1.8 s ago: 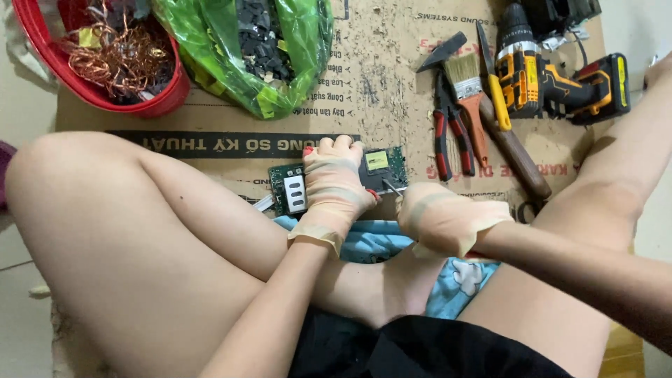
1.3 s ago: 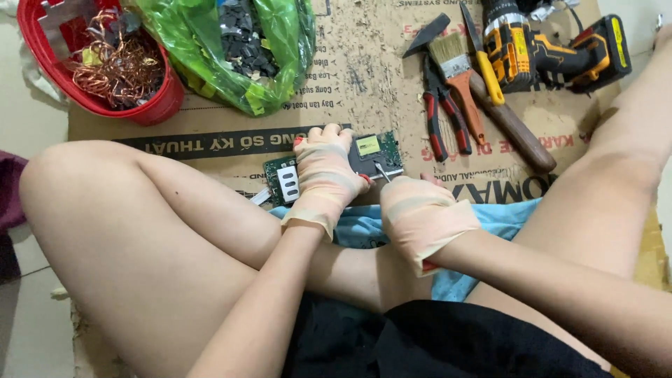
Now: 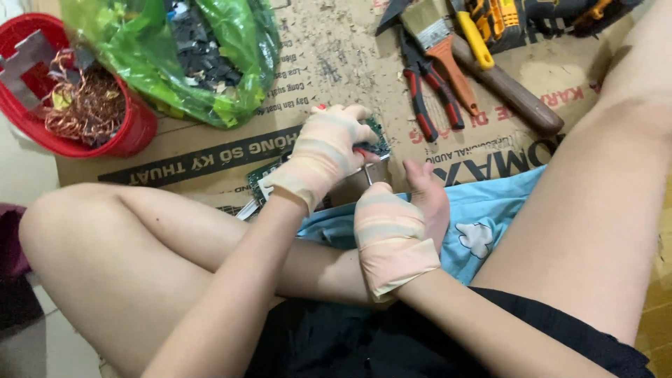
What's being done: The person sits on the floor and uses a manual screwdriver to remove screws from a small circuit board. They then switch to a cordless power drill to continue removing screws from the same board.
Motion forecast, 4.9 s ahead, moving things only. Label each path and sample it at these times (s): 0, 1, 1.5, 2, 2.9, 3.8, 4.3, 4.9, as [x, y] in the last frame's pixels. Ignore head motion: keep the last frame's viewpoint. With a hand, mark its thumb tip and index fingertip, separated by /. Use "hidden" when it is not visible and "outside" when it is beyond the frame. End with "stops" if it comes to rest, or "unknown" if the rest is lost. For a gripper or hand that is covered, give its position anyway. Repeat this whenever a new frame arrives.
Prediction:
green circuit board: [320, 164] [320, 165] [317, 162] [316, 166] [321, 168] [323, 161] [314, 155] [327, 151]
flathead screwdriver: [371, 185] [371, 186] [368, 185] [377, 164] [372, 168] [368, 173] [357, 171] [361, 169]
left hand: [374, 159]/[376, 140] [361, 146]/[357, 151] [358, 144]/[356, 146] [340, 127]/[329, 136] [347, 131]/[335, 136] [345, 123]/[335, 133] [358, 143]/[357, 137] [316, 96]/[317, 92]
right hand: [391, 182]/[402, 174] [407, 176]/[410, 172] [400, 182]/[413, 165] [394, 187]/[408, 192] [388, 216]/[391, 200] [409, 162]/[398, 166] [399, 162]/[387, 175] [422, 170]/[405, 177]

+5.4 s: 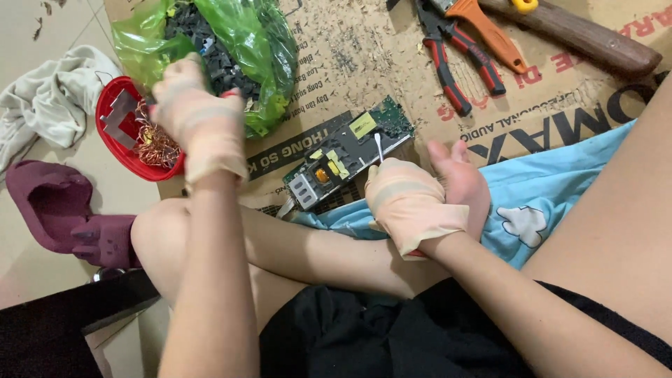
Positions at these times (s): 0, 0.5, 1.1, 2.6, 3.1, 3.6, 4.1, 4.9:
green circuit board: [349, 152] [331, 163] [336, 171] [341, 169] [317, 162] [328, 157] [335, 148] [329, 150]
flathead screwdriver: [382, 162] [403, 175] [391, 169] [423, 165] [428, 171] [395, 168] [384, 164] [391, 161]
left hand: [235, 105]/[196, 70] [367, 171]/[343, 124] [373, 169]/[357, 134] [391, 162]/[372, 128] [381, 158]/[370, 115] [389, 140]/[389, 136] [378, 119]/[371, 118] [392, 109]/[380, 110]
right hand: [436, 151]/[432, 162] [384, 196]/[408, 172] [384, 162]/[419, 192] [459, 152]/[456, 146] [461, 147]/[461, 150] [448, 142]/[441, 139] [434, 140]/[444, 134] [426, 140]/[418, 144]

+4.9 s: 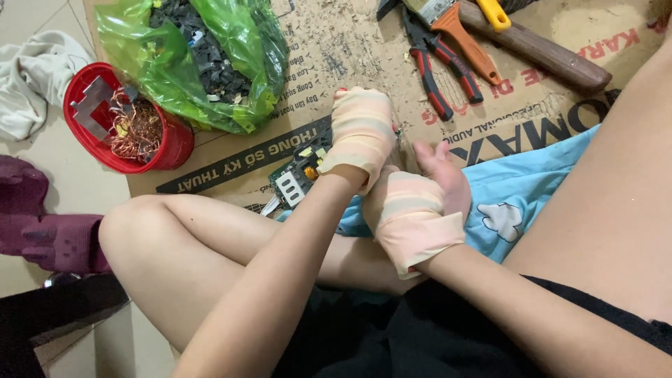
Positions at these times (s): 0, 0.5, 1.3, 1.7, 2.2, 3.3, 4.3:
green circuit board: [328, 156] [329, 163] [329, 163] [329, 163] [329, 163] [329, 163] [310, 176]
flathead screwdriver: [392, 166] [379, 168] [384, 157] [394, 155] [403, 153] [386, 158] [418, 160]
left hand: [392, 112]/[380, 113] [243, 79]/[237, 93] [280, 140]/[363, 149] [276, 139]/[354, 146] [324, 153]/[318, 147] [224, 95]/[196, 68] [376, 182]/[349, 135]
right hand: [428, 145]/[419, 148] [427, 149]/[417, 159] [367, 165]/[365, 175] [372, 166]/[369, 168] [378, 164]/[382, 160] [363, 167]/[368, 168] [412, 171]/[431, 163]

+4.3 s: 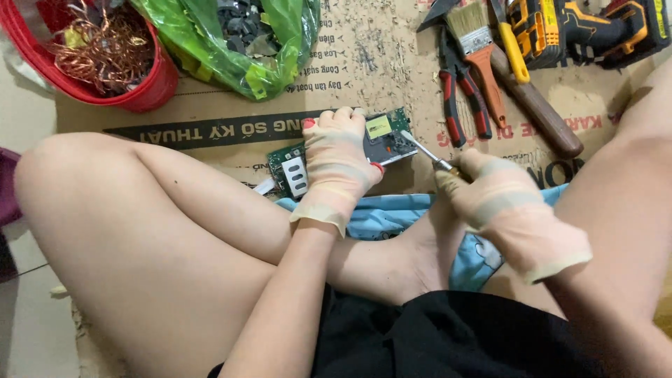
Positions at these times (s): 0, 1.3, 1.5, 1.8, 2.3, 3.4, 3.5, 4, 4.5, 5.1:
green circuit board: [342, 153] [341, 157] [340, 154] [336, 151] [341, 148] [343, 144] [341, 148] [340, 143] [342, 139] [346, 143]
flathead screwdriver: [442, 166] [424, 179] [423, 183] [422, 182] [420, 188] [422, 181] [421, 185] [419, 186] [425, 176] [431, 177]
left hand: [379, 175]/[359, 118] [364, 135]/[373, 116] [364, 131]/[369, 120] [367, 124]/[366, 121] [365, 139]/[370, 117] [369, 164]/[370, 111] [372, 168]/[371, 112] [369, 161]/[361, 110] [375, 159]/[360, 119] [360, 147]/[365, 107]
right hand: [439, 175]/[450, 172] [430, 189]/[435, 191] [439, 220]/[434, 199] [426, 189]/[439, 204] [417, 191]/[425, 199] [420, 187]/[428, 196] [421, 193]/[429, 198] [417, 186]/[449, 150] [424, 183]/[430, 186] [428, 180]/[435, 192]

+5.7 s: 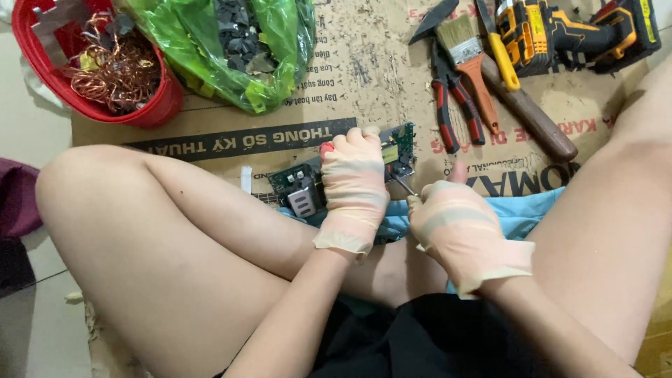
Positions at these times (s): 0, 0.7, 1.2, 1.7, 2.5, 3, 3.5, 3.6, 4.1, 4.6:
flathead screwdriver: [414, 195] [437, 202] [436, 204] [425, 203] [408, 193] [428, 204] [421, 198] [418, 199] [419, 189] [405, 184]
left hand: [360, 171]/[368, 137] [364, 173]/[371, 136] [362, 165]/[370, 136] [364, 153]/[367, 139] [361, 166]/[366, 142] [358, 170]/[368, 138] [359, 159]/[366, 135] [362, 158]/[367, 137] [356, 175]/[364, 138] [358, 177]/[358, 133]
right hand: [417, 189]/[434, 209] [442, 210]/[444, 211] [444, 204]/[454, 210] [443, 224]/[447, 223] [397, 200]/[414, 206] [426, 208]/[436, 217] [413, 225]/[423, 247] [415, 233]/[425, 232] [412, 197]/[418, 203] [420, 208]/[453, 205]

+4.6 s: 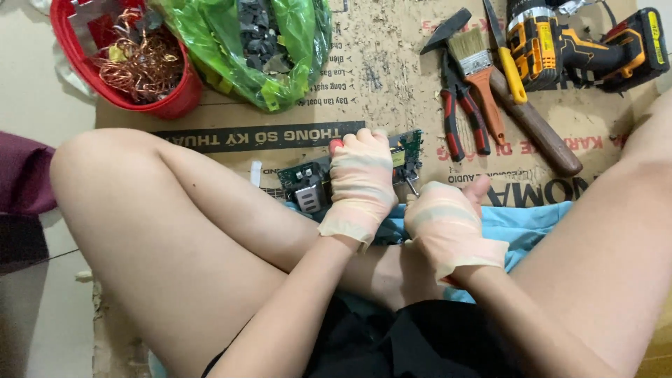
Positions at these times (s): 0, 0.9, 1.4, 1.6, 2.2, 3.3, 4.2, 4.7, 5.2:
green circuit board: [351, 171] [343, 173] [349, 170] [348, 168] [352, 168] [342, 174] [345, 164] [349, 142] [344, 142]
flathead screwdriver: [417, 194] [406, 190] [410, 193] [416, 197] [425, 183] [372, 103] [476, 175] [452, 181] [418, 180]
left hand: [370, 181]/[372, 139] [375, 184]/[361, 137] [375, 179]/[361, 135] [385, 190]/[364, 150] [383, 186]/[366, 148] [387, 184]/[362, 162] [373, 171]/[366, 139] [368, 154]/[377, 116] [354, 149]/[371, 123]
right hand: [431, 219]/[464, 216] [460, 236]/[475, 236] [475, 191]/[469, 207] [410, 196]/[418, 206] [425, 182]/[429, 196] [370, 117]/[379, 111] [475, 175]/[472, 174] [467, 197]/[460, 207] [424, 187]/[423, 186]

